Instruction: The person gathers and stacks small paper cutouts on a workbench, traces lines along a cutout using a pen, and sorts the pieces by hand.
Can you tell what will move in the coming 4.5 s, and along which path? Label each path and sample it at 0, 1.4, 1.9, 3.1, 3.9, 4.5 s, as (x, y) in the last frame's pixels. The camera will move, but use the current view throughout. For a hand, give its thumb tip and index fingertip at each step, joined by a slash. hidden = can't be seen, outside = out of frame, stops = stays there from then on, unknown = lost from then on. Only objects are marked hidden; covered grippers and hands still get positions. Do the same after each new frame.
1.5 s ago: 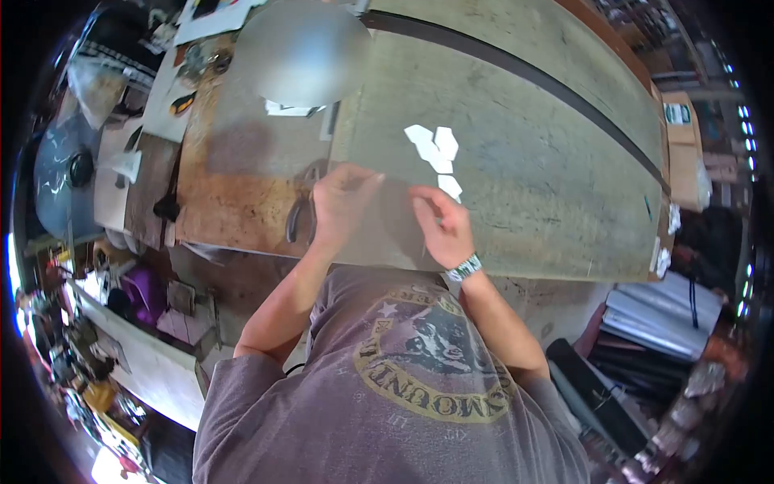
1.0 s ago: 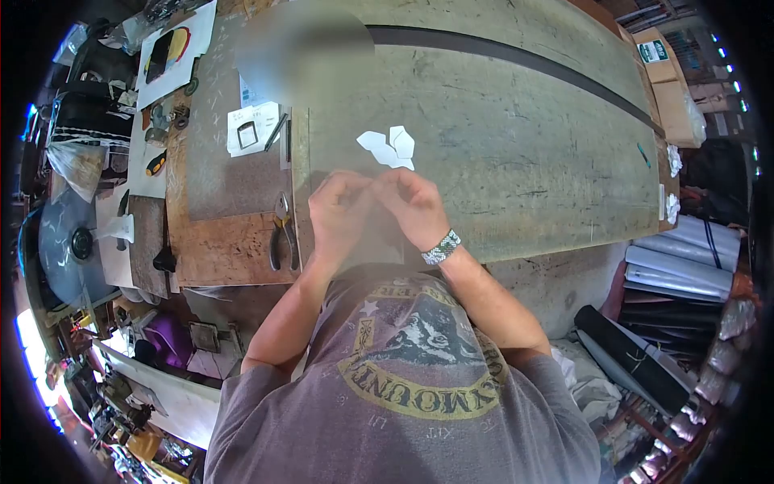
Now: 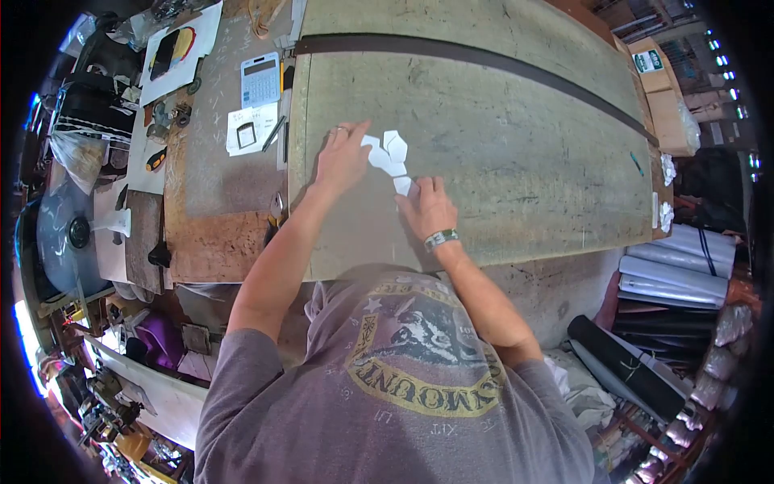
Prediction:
white paper cutout: (402, 185) (411, 206) (388, 170) (345, 170) (501, 259) (555, 295)
white paper cutout: (371, 143) hidden (329, 172) (310, 219) hidden hidden
left hand: (366, 149)/(364, 137) (392, 145)/(391, 131) (334, 164)/(329, 160) (294, 194)/(315, 189) (395, 220)/(408, 225) (547, 270)/(552, 280)
right hand: (404, 199)/(420, 185) (414, 207)/(424, 199) (394, 172)/(401, 160) (350, 180)/(354, 147) (399, 257)/(408, 224) (551, 302)/(561, 286)

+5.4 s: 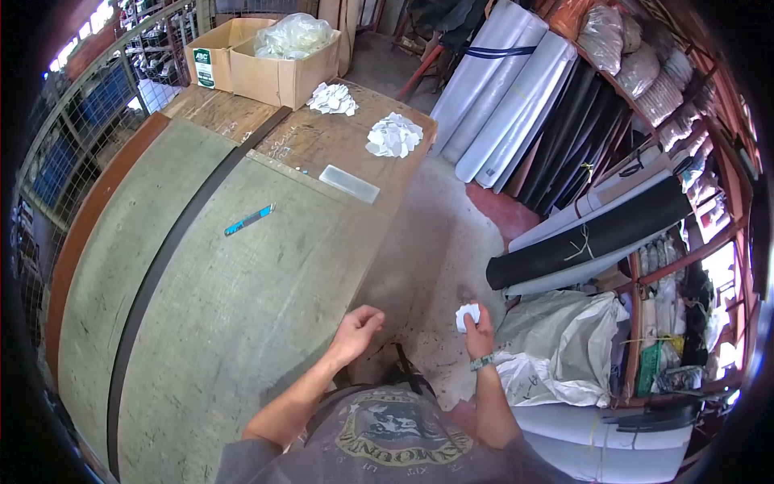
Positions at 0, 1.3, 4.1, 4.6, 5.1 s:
left hand: (380, 316)/(382, 320) (320, 260)/(314, 263) unknown
right hand: (464, 316)/(469, 305) (407, 118)/(405, 116) unknown

